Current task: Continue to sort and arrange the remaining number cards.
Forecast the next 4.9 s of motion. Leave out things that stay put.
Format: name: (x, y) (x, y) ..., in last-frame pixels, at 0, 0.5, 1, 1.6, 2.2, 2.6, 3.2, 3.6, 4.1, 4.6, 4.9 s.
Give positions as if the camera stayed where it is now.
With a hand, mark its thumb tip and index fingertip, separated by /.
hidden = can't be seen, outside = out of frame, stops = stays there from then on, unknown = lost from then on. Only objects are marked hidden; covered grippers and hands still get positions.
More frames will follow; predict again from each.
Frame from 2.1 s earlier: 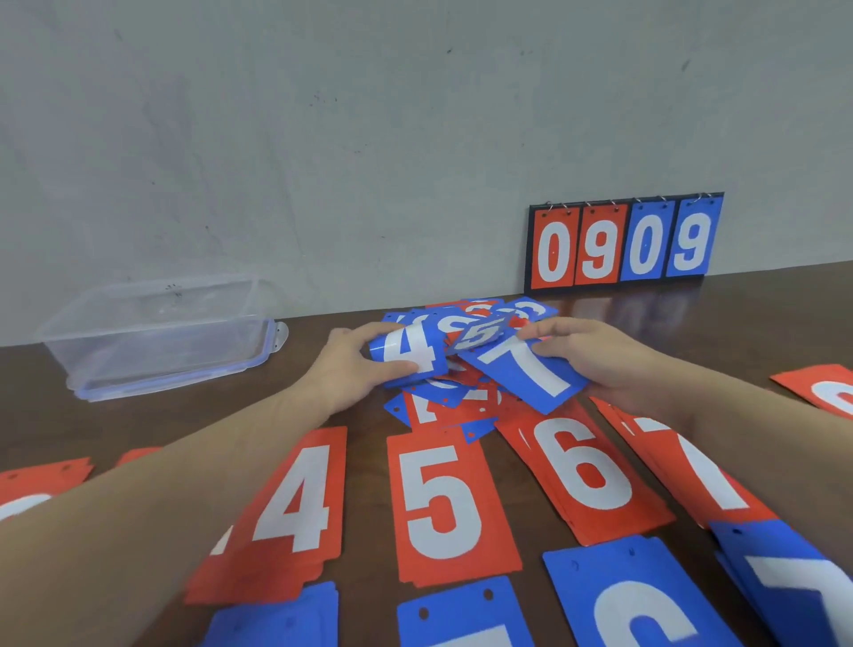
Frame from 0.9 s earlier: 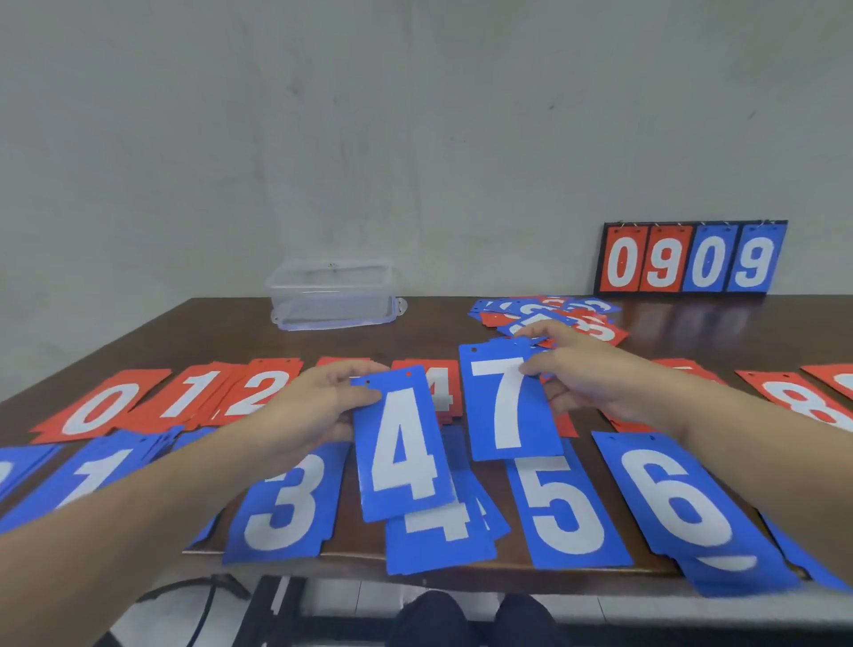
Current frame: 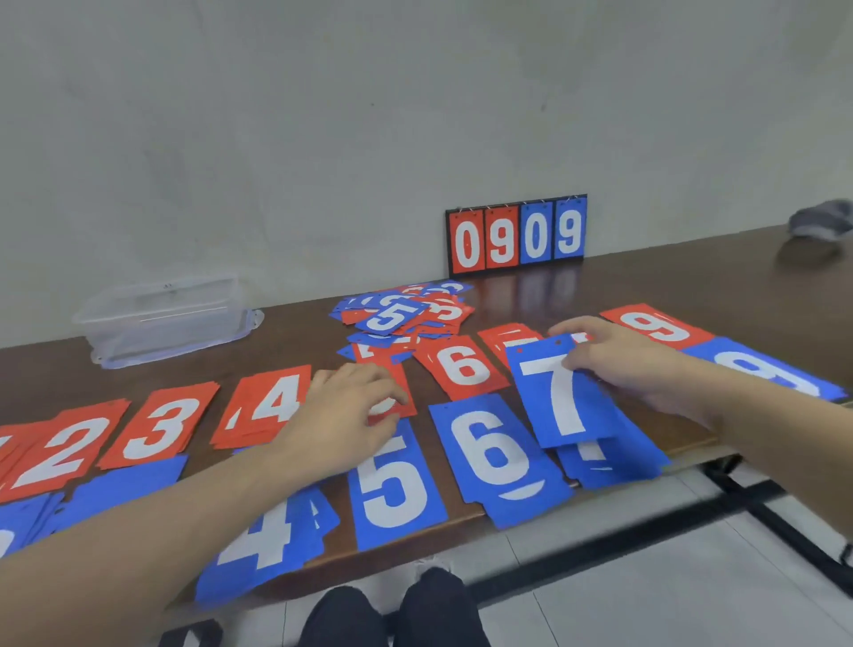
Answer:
blue number 7 card: (562, 391) (585, 432) (609, 440) stops
blue number 5 card: (391, 316) (391, 316) (391, 316) (392, 314) (379, 317) (378, 308) (377, 314) (365, 291) (347, 302) (292, 346) (246, 373)
red number 3 card: (444, 310) (444, 310) (444, 310) (444, 310) (430, 310) (433, 307) (442, 309) (447, 286) (442, 301) (431, 318) (388, 341)
left hand: (399, 408)/(410, 397) (454, 389)/(463, 382) (392, 357)/(402, 348) (383, 321)/(362, 306) (365, 332)/(360, 311) (359, 332)/(358, 320) (349, 313)/(357, 313) (350, 312)/(351, 309) (337, 321)/(337, 297) (278, 371)/(268, 304) (236, 400)/(198, 312)
right hand: (566, 359)/(550, 340) (589, 391)/(582, 366) (522, 345)/(516, 340) (456, 314)/(450, 305) (427, 317)/(435, 299) (431, 317)/(441, 288) (451, 305)/(455, 293) (461, 276)/(463, 275) (445, 310)/(469, 257) (433, 332)/(459, 270) (403, 351)/(407, 303)

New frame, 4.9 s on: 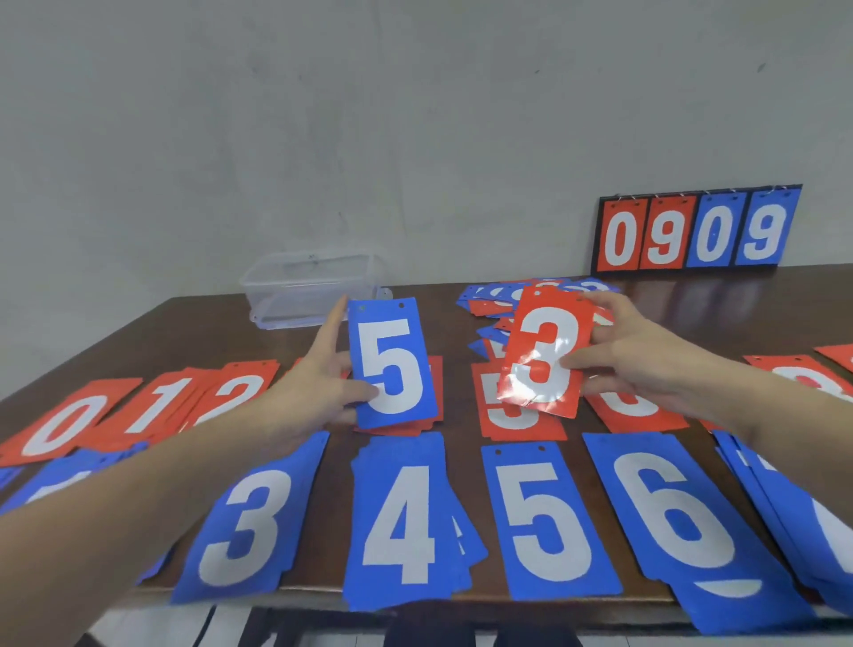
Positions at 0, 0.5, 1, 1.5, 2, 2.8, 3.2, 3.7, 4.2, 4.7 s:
blue number 5 card: (391, 363) (438, 415) (533, 495) (550, 500) stops
red number 3 card: (546, 352) (565, 375) (632, 399) (615, 406) (471, 399) (324, 382) (319, 393) (315, 379) stops
left hand: (382, 392)/(354, 295) (412, 398)/(410, 355) (517, 459)/(518, 403) (503, 451)/(514, 433) (348, 426)/(358, 419) (225, 426)/(233, 421) (257, 388)/(265, 384) (393, 349)/(399, 344) (477, 323)/(484, 311) (511, 302)/(517, 289)
right hand: (559, 365)/(567, 309) (576, 369)/(585, 316) (649, 383)/(659, 340) (635, 374)/(640, 341) (489, 376)/(486, 344) (339, 355)/(338, 335) (333, 368)/(328, 350) (446, 326)/(437, 323) (570, 316)/(564, 312) (571, 313)/(576, 305)

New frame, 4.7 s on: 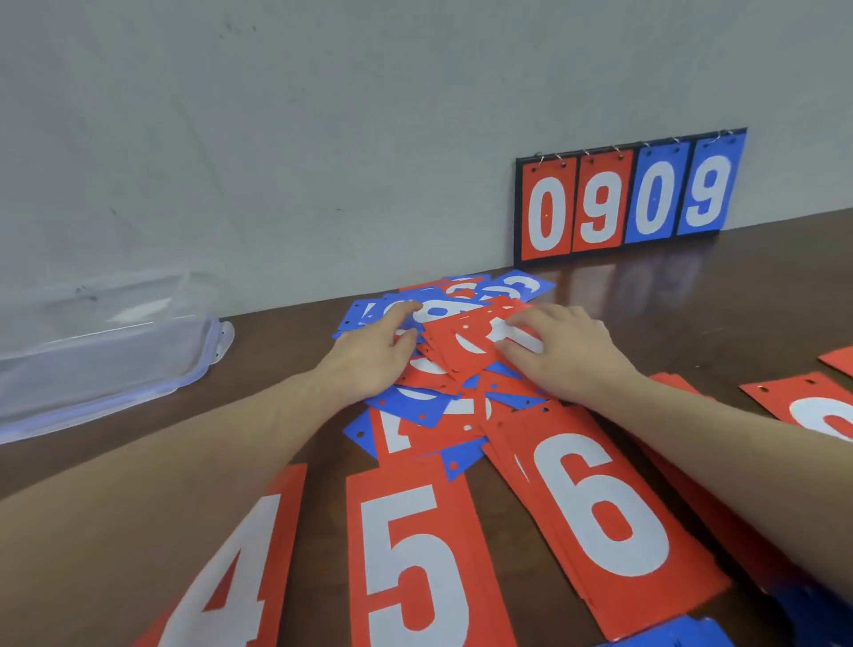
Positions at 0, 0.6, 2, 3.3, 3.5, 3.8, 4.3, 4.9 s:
blue number 9 card: (437, 312) (363, 372) (327, 453) hidden hidden hidden hidden hidden
red number 1 card: (520, 335) (503, 343) (528, 417) hidden hidden hidden outside outside
left hand: (411, 329)/(420, 305) (377, 363)/(365, 351) (323, 463)/(322, 354) unknown
right hand: (499, 337)/(504, 319) (481, 351)/(500, 308) (521, 365)/(529, 351) (353, 566)/(391, 470) (240, 586)/(262, 486) outside outside outside

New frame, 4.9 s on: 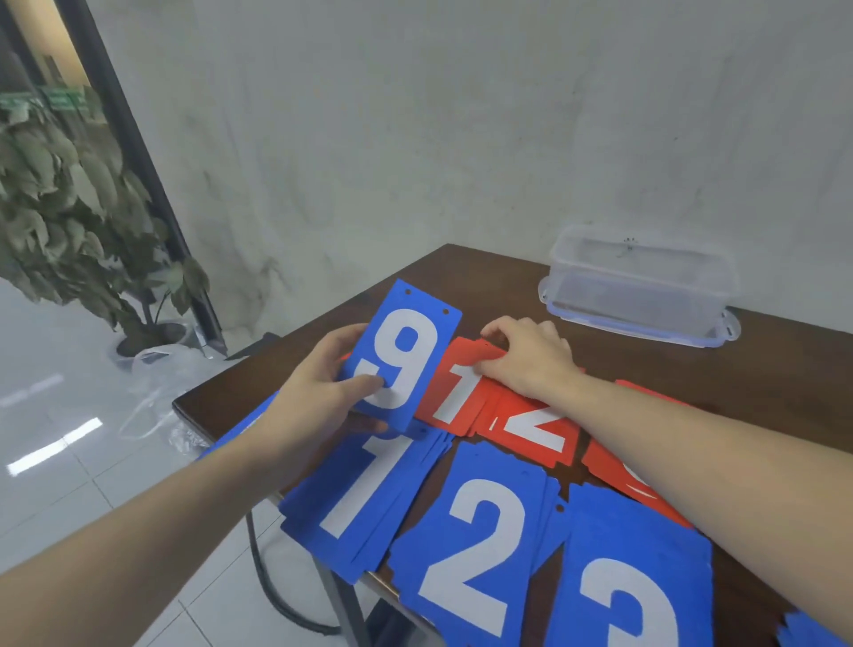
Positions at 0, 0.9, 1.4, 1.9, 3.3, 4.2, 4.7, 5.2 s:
blue number 9 card: (399, 356) (663, 452) outside hidden hidden hidden hidden hidden
red number 1 card: (460, 388) (486, 401) (503, 410) stops
left hand: (385, 379)/(384, 334) (574, 405)/(591, 384) (821, 515)/(808, 466) outside unknown
right hand: (476, 362)/(479, 337) (833, 416)/(827, 408) outside unknown

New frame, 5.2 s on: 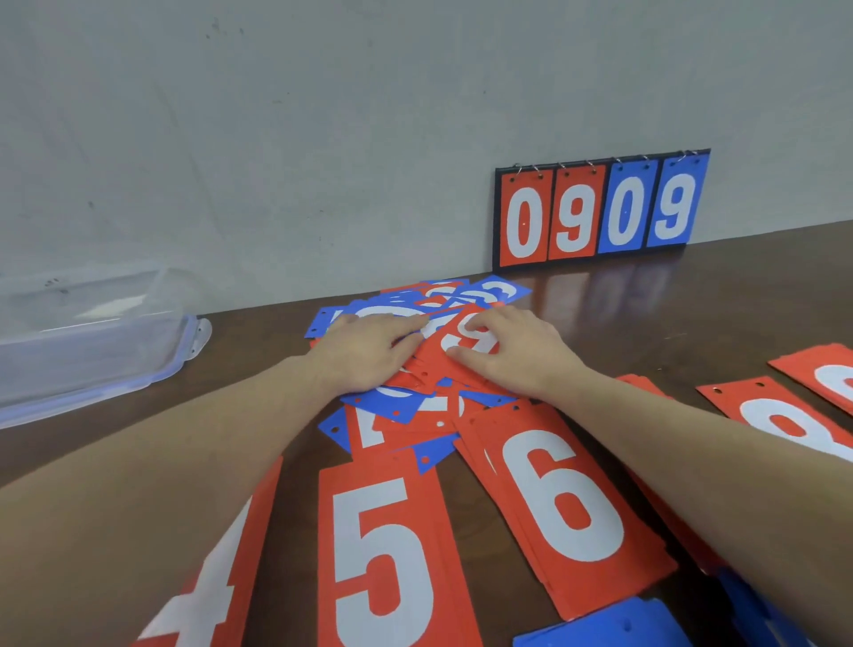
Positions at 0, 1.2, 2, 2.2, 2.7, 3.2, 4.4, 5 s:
blue number 9 card: (433, 324) (352, 337) (143, 480) (129, 495) (334, 615) (495, 641) (712, 457) outside
red number 6 card: (469, 339) (470, 332) (396, 415) (425, 427) (603, 416) (750, 473) (623, 486) (623, 486)
left hand: (419, 334)/(430, 319) (354, 355)/(327, 294) (145, 484)/(138, 466) (108, 537)/(114, 490) (255, 472)/(278, 441) (392, 452)/(412, 424) (596, 361)/(614, 358) outside
right hand: (450, 343)/(465, 324) (464, 344)/(458, 290) (400, 448)/(397, 336) (435, 423)/(420, 367) (629, 449)/(624, 421) (827, 387)/(784, 399) (787, 357)/(777, 350) outside

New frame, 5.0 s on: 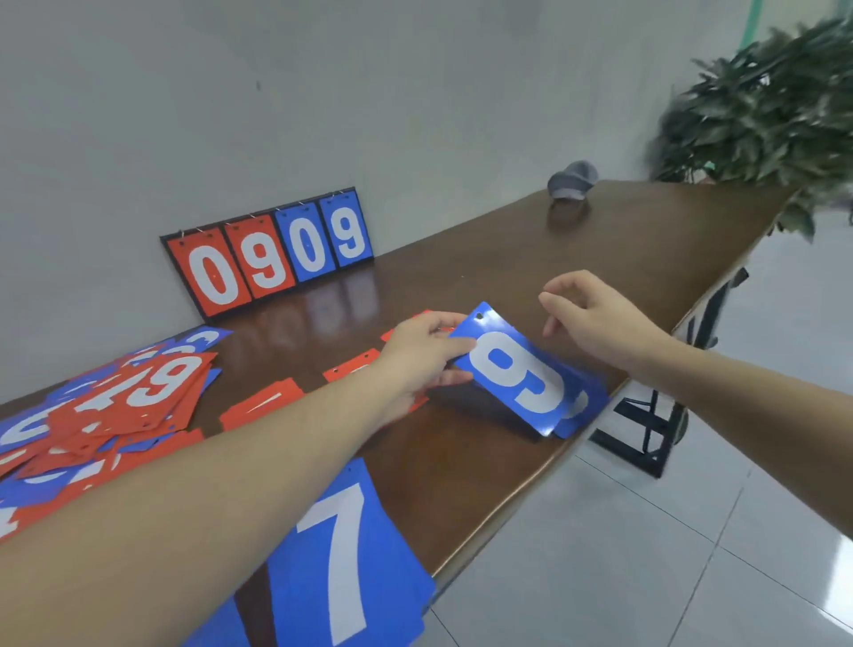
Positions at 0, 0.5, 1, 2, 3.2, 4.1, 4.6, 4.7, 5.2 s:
blue number 9 card: (516, 370) (532, 378) (532, 378) hidden hidden hidden hidden hidden hidden
red number 1 card: (107, 395) (107, 395) (107, 395) (100, 397) (45, 411) outside outside outside outside
red number 6 card: (165, 380) (165, 380) (165, 380) (157, 384) (152, 384) outside (197, 417) (221, 418) (184, 473)
left hand: (473, 341)/(473, 325) (480, 353)/(481, 330) (265, 416)/(272, 400) (59, 436)/(74, 408) (7, 447)/outside outside outside outside outside
right hand: (541, 291)/(543, 290) (523, 311)/(521, 313) (348, 342)/(350, 348) (129, 407)/(146, 372) (130, 413)/(127, 374) outside (132, 400)/(152, 381) (165, 399)/(182, 374) (142, 456)/(155, 407)

